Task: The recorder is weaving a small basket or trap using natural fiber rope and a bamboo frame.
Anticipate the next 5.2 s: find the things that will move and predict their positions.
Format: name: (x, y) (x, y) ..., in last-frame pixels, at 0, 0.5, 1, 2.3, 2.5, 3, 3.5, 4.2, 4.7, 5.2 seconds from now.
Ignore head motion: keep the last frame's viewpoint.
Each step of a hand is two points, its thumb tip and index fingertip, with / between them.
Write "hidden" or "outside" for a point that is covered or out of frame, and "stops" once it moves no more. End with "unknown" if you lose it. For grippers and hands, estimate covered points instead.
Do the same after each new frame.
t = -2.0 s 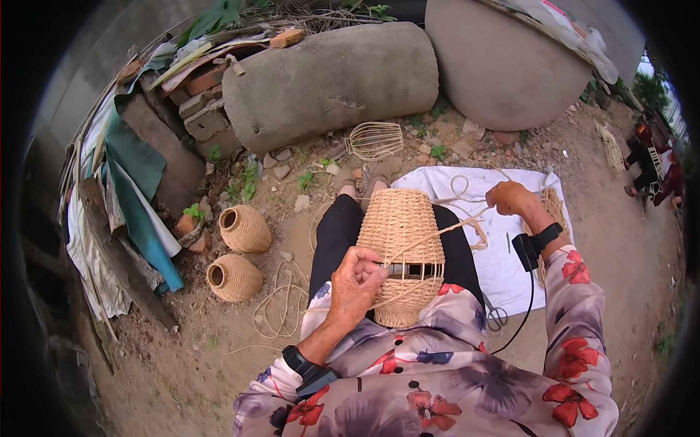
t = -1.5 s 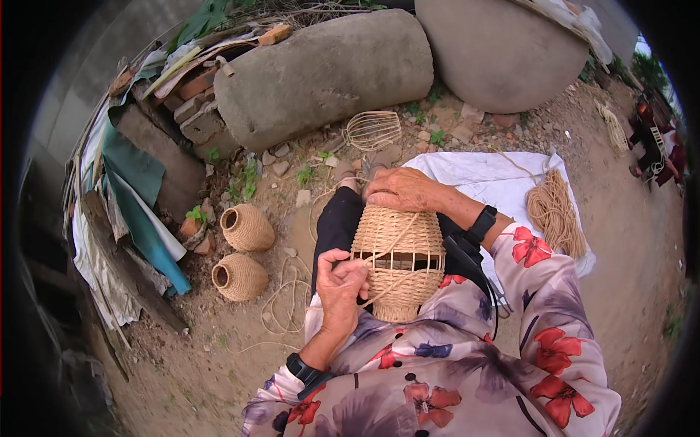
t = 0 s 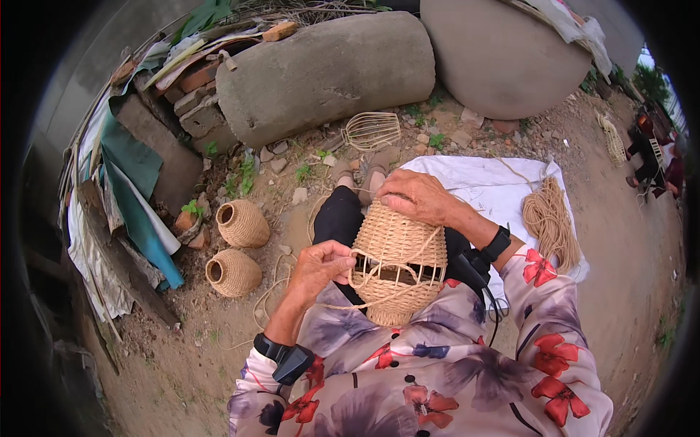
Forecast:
partly woven rope basket: (398, 260) (386, 262) (394, 258) (404, 255) (377, 265) (383, 253) (382, 254) (397, 242) (381, 241) (381, 238)
loose weaving rope strand: (361, 264) (352, 269) (363, 260) (348, 257) (325, 266) (341, 269) (331, 263) (359, 253) (488, 231) (487, 282)
left hand: (352, 259)/(352, 257) (346, 255)/(335, 240) (357, 263)/(349, 245) (337, 257)/(337, 257) (329, 260)/(324, 258) (340, 262)/(334, 241) (320, 261)/(312, 241) (333, 249)/(344, 262) (324, 250)/(329, 266) (339, 245)/(348, 249)
right hand: (388, 202)/(383, 198) (372, 205)/(370, 197) (377, 195)/(380, 185) (392, 195)/(389, 185) (370, 200)/(370, 189) (365, 193)/(367, 178) (369, 195)/(371, 183) (439, 246)/(435, 226) (537, 210)/(537, 204) (567, 283)/(566, 280)

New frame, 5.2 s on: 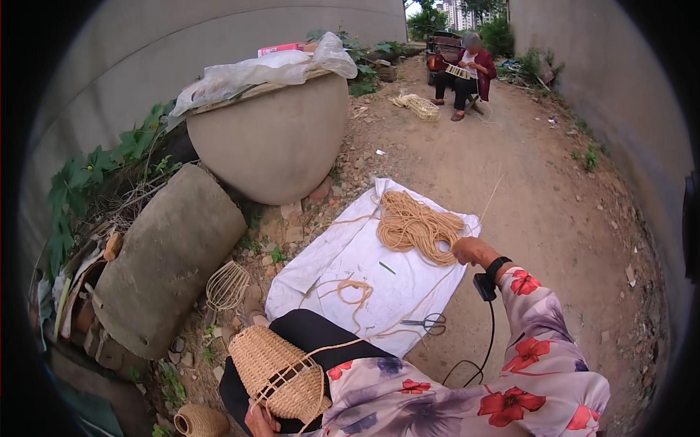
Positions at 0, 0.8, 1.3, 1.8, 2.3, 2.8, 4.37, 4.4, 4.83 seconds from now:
loose weaving rope strand: (399, 322) (265, 389) (258, 391) (257, 393) (253, 397) (249, 399) (264, 393) (263, 394) (248, 425)
left hand: (254, 400)/(264, 397) (256, 396)/(263, 403) (252, 397)/(256, 407) (250, 406)/(242, 395) (245, 412)/(238, 407) (220, 436)/(213, 431) (264, 402)/(263, 400) (264, 402)/(263, 401) outside
right hand: (462, 258)/(460, 256) (308, 353)/(295, 335) (281, 386)/(280, 377) (283, 385)/(281, 376) (282, 385)/(278, 376) (281, 382)/(281, 374) (293, 376)/(283, 369) stops

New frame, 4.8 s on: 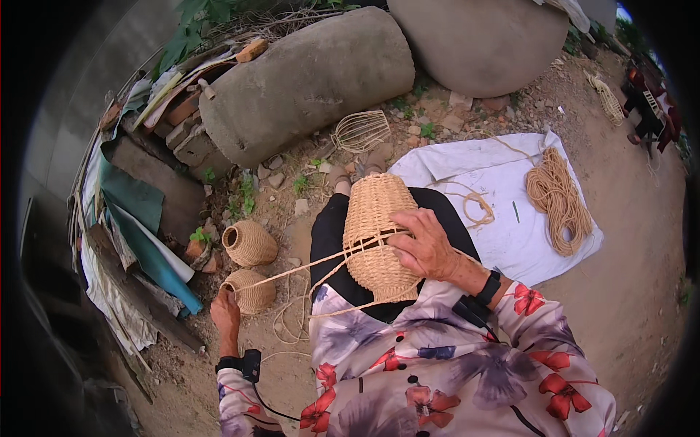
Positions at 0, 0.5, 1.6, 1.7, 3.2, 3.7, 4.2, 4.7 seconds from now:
loose weaving rope strand: (295, 270) (348, 255) (345, 256) (344, 257) (367, 230) (339, 295) (335, 235) (346, 238)
left hand: (248, 328)/(243, 326) (341, 256)/(340, 253) (343, 262)/(349, 261) (343, 261)/(349, 260) (351, 237)/(350, 232) (345, 243)/(346, 240) (325, 235)/(321, 236) (334, 243)/(332, 239)
right hand: (399, 254)/(395, 240) (397, 253)/(393, 238) (395, 189)/(396, 176) (396, 188)/(396, 176) (387, 224)/(389, 220) (361, 243)/(366, 239) (363, 225)/(365, 212) (398, 214)/(403, 204)

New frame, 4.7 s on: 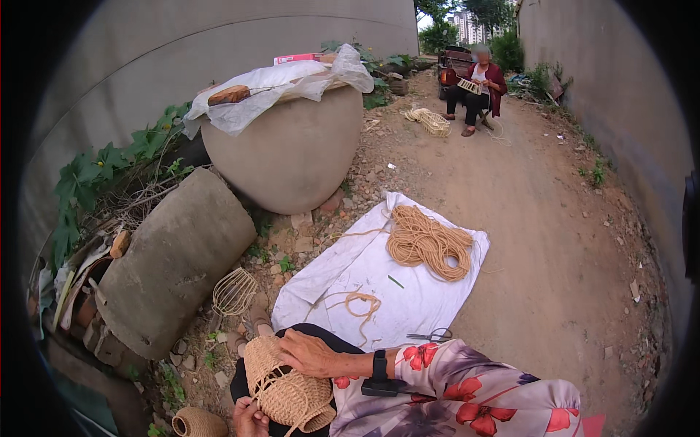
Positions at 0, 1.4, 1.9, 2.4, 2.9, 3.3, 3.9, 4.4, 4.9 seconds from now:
loose weaving rope strand: (260, 393) (275, 411) (286, 404) (262, 406) (255, 406) (249, 404) (249, 393) (246, 393) (256, 399)
left hand: (254, 401)/(251, 399) (265, 408)/(263, 407) (276, 401)/(260, 394) (247, 408)/(241, 405) (245, 407)/(249, 411) (263, 420)/(265, 421) (259, 397)/(266, 398) (250, 401)/(257, 400) (267, 407)/(265, 408)
right hand: (283, 358)/(283, 348) (251, 351)/(259, 343) (255, 345)/(261, 337) (255, 346)/(261, 339) (256, 345)/(260, 339) (259, 342)/(261, 336) (261, 341)/(261, 333) (261, 341)/(263, 334) (260, 347)/(261, 339)

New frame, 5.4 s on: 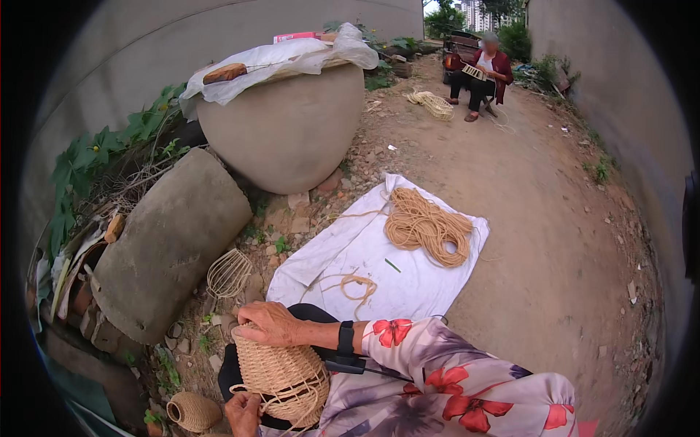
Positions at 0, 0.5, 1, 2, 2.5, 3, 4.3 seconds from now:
loose weaving rope strand: (245, 391) (253, 406) (254, 390) (243, 405) (255, 394) (248, 395) (255, 395)
left hand: (254, 398)/(257, 402) (248, 411)/(251, 410) (241, 393)/(243, 396) (228, 415)/(222, 412) (242, 405)/(240, 404) (258, 401)/(253, 395) (253, 405)/(251, 401)

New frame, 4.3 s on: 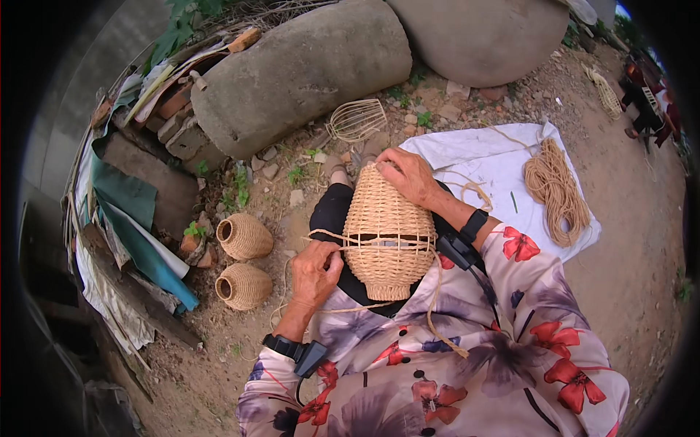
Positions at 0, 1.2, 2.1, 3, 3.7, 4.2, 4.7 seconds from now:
loose weaving rope strand: (339, 243) (344, 245) (338, 240) (357, 226) (336, 217) (336, 217) (333, 230)
left hand: (329, 252)/(330, 247) (344, 246)/(350, 245) (335, 243)/(342, 244) (347, 213)/(345, 199) (362, 239)/(352, 209) (354, 242)/(341, 227) (324, 250)/(324, 244)
right hand: (382, 167)/(383, 164) (393, 167)/(392, 161) (437, 241)/(430, 232) (384, 256)/(373, 241) (389, 250)/(383, 244) (390, 245)/(383, 236) (390, 242)/(387, 235)

